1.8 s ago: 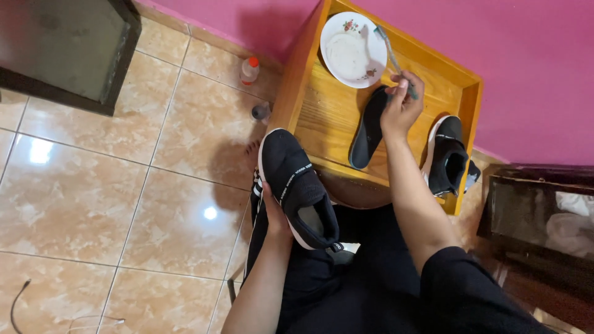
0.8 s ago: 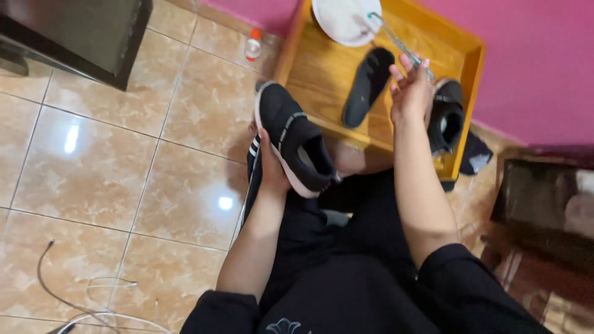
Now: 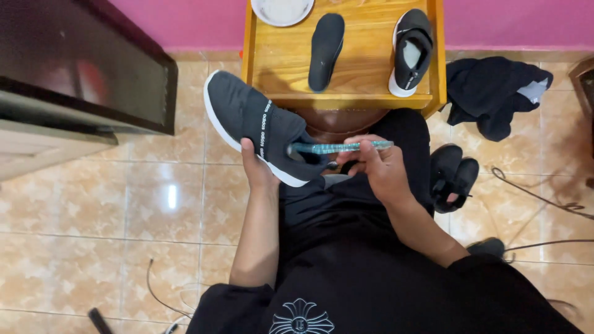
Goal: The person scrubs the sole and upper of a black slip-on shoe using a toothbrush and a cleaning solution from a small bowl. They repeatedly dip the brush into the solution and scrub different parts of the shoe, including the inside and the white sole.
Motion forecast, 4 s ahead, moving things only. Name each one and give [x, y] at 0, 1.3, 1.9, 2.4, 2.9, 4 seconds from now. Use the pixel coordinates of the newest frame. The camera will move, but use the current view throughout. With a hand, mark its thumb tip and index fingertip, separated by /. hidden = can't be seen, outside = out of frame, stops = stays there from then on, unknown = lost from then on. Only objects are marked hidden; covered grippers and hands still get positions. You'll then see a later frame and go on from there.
black slip-on shoe with white sole: [262, 128] [259, 144] [254, 143] [254, 145] [273, 145] [266, 141]
teal toothbrush: [340, 148] [363, 123] [349, 131] [360, 123] [362, 127] [352, 136]
left hand: [245, 135]/[262, 115] [305, 164]/[250, 134] [301, 163]/[252, 139] [273, 177]/[264, 150] [299, 176]/[282, 146] [298, 179]/[272, 144]
right hand: [365, 140]/[349, 141] [392, 103]/[360, 116] [378, 110]/[352, 127] [397, 102]/[367, 114] [382, 114]/[368, 116] [368, 122]/[350, 137]

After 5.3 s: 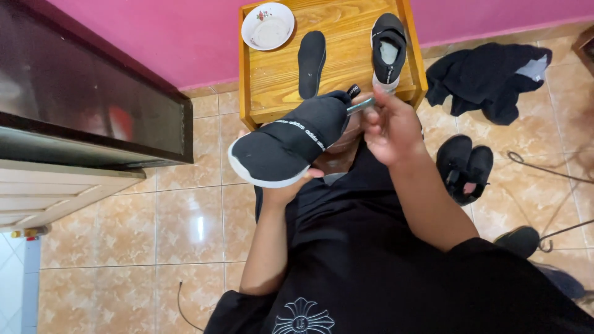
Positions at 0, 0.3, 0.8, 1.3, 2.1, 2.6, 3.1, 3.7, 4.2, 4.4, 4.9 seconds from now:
black slip-on shoe with white sole: [290, 139] [291, 143] [283, 142] [279, 135] [276, 132] [271, 131] [273, 133] [261, 136] [258, 139] [264, 142] [271, 142]
teal toothbrush: [354, 108] [356, 112] [348, 120] [344, 123] [344, 116] [340, 117] [336, 124] [341, 116] [324, 136] [334, 133] [335, 141]
left hand: [315, 171]/[295, 142] [316, 167]/[292, 138] [313, 158]/[284, 131] [297, 163]/[273, 139] [303, 158]/[267, 129] [293, 152]/[257, 127] [289, 150]/[252, 126] [249, 139]/[231, 123] [225, 132]/[245, 119] [232, 127]/[258, 117] [239, 133]/[259, 118]
right hand: [376, 80]/[369, 101] [347, 100]/[353, 123] [352, 110]/[346, 129] [359, 106]/[342, 119] [372, 92]/[352, 102] [358, 96]/[345, 109] [352, 107]/[335, 117] [366, 98]/[355, 105] [346, 114]/[331, 124] [361, 107]/[344, 117] [357, 118]/[346, 125]

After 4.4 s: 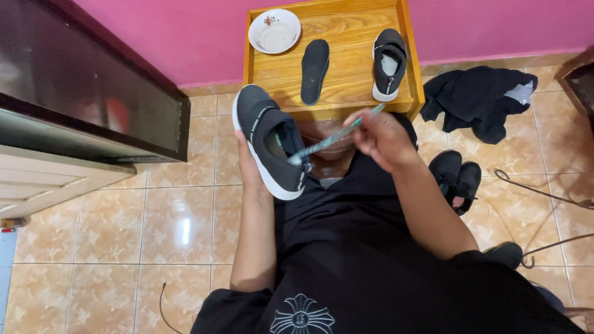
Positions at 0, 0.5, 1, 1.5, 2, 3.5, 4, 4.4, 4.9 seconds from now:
black slip-on shoe with white sole: [268, 140] [275, 140] [262, 138] [254, 133] [247, 132] [241, 132] [224, 135] [205, 153] [207, 157]
teal toothbrush: [337, 135] [338, 143] [332, 126] [324, 130] [330, 127] [334, 128] [341, 139] [347, 150] [346, 160]
left hand: [239, 123]/[264, 115] [244, 129]/[265, 117] [253, 134]/[244, 121] [283, 143]/[229, 122] [277, 142]/[223, 124] [255, 142]/[229, 124] [257, 157]/[224, 132] [260, 175]/[218, 152] [258, 180]/[217, 158]
right hand: [365, 112]/[348, 121] [361, 121]/[350, 128] [366, 108]/[348, 116] [347, 116]/[332, 122] [359, 112]/[344, 117] [372, 110]/[354, 117] [379, 119]/[356, 128] [378, 139]/[362, 144] [364, 164]/[357, 162]

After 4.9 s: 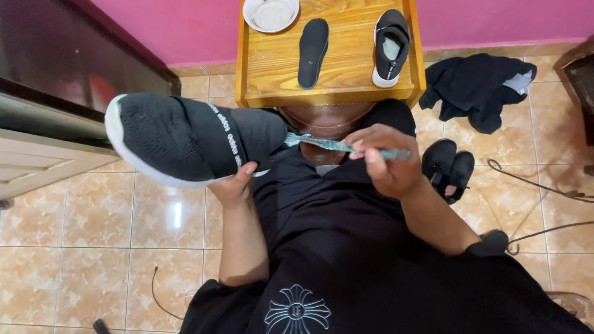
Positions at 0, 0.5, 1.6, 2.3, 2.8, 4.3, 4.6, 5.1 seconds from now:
black slip-on shoe with white sole: [199, 140] [190, 128] [207, 122] [210, 119] [212, 115] [246, 114] [240, 117] [230, 114]
teal toothbrush: [347, 147] [339, 161] [358, 148] [361, 133] [339, 144] [367, 101] [339, 112] [344, 106]
left hand: [253, 165]/[209, 140] [239, 157]/[203, 127] [247, 154]/[206, 128] [243, 144]/[211, 116] [245, 138]/[207, 114] [274, 148]/[229, 112] [261, 140]/[235, 111] [232, 133]/[213, 112]
right hand: [367, 151]/[358, 149] [385, 164]/[366, 164] [384, 147]/[374, 155] [387, 114]/[375, 124] [345, 126]/[345, 142] [388, 81]/[379, 90] [358, 99]/[346, 104] [392, 81]/[370, 87]

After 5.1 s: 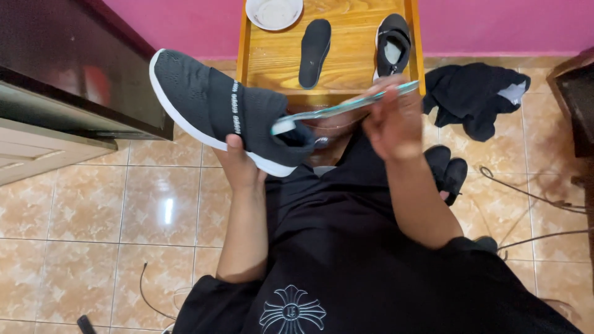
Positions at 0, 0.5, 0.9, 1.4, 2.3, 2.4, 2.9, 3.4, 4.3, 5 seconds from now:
black slip-on shoe with white sole: [230, 110] [258, 115] [253, 103] [235, 97] [227, 96] [221, 94] [220, 108] [227, 102] [187, 106] [265, 107]
teal toothbrush: [345, 107] [344, 104] [335, 141] [334, 145] [345, 164] [336, 156] [389, 123] [366, 94] [321, 179] [337, 129]
left hand: [232, 129]/[213, 107] [240, 117]/[256, 104] [229, 116]/[246, 96] [216, 132]/[222, 98] [214, 131]/[229, 102] [206, 126]/[225, 99] [204, 129]/[226, 98] [236, 161]/[228, 108] [252, 172]/[213, 115] [281, 160]/[247, 96]
right hand: [395, 84]/[372, 89] [391, 92]/[374, 94] [347, 132]/[333, 143] [358, 143]/[347, 148] [383, 174]/[374, 180] [378, 164]/[361, 169] [445, 101]/[414, 100] [375, 131]/[368, 107] [346, 181]/[329, 183] [361, 134]/[343, 139]

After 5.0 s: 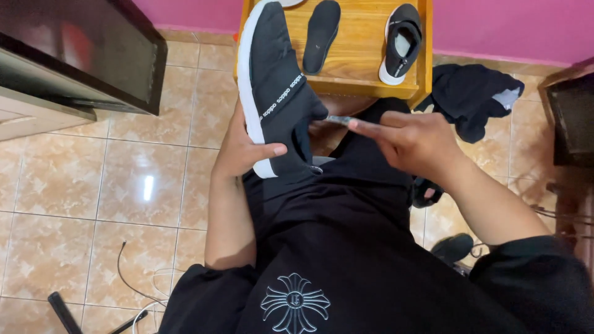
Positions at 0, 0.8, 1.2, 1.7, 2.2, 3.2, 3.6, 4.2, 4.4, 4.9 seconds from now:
black slip-on shoe with white sole: [277, 92] [295, 96] [285, 90] [286, 89] [303, 96] [304, 96] [305, 110] [303, 112] [303, 111] [307, 110]
teal toothbrush: [353, 123] [352, 144] [359, 151] [363, 123] [359, 144] [363, 139] [371, 124] [357, 116] [358, 111] [353, 110]
left hand: [288, 150]/[257, 78] [300, 146]/[273, 77] [286, 138]/[269, 86] [276, 118]/[271, 84] [300, 135]/[283, 85] [304, 128]/[281, 79] [288, 97]/[285, 84] [285, 91]/[305, 101] [287, 89]/[309, 99] [290, 99]/[297, 88]
right hand: [378, 131]/[358, 135] [377, 152]/[381, 159] [387, 153]/[369, 160] [390, 135]/[375, 131] [388, 151]/[376, 156] [389, 147]/[379, 148] [389, 144]/[368, 130] [394, 125]/[363, 121] [388, 131]/[361, 120] [363, 118]/[358, 111]

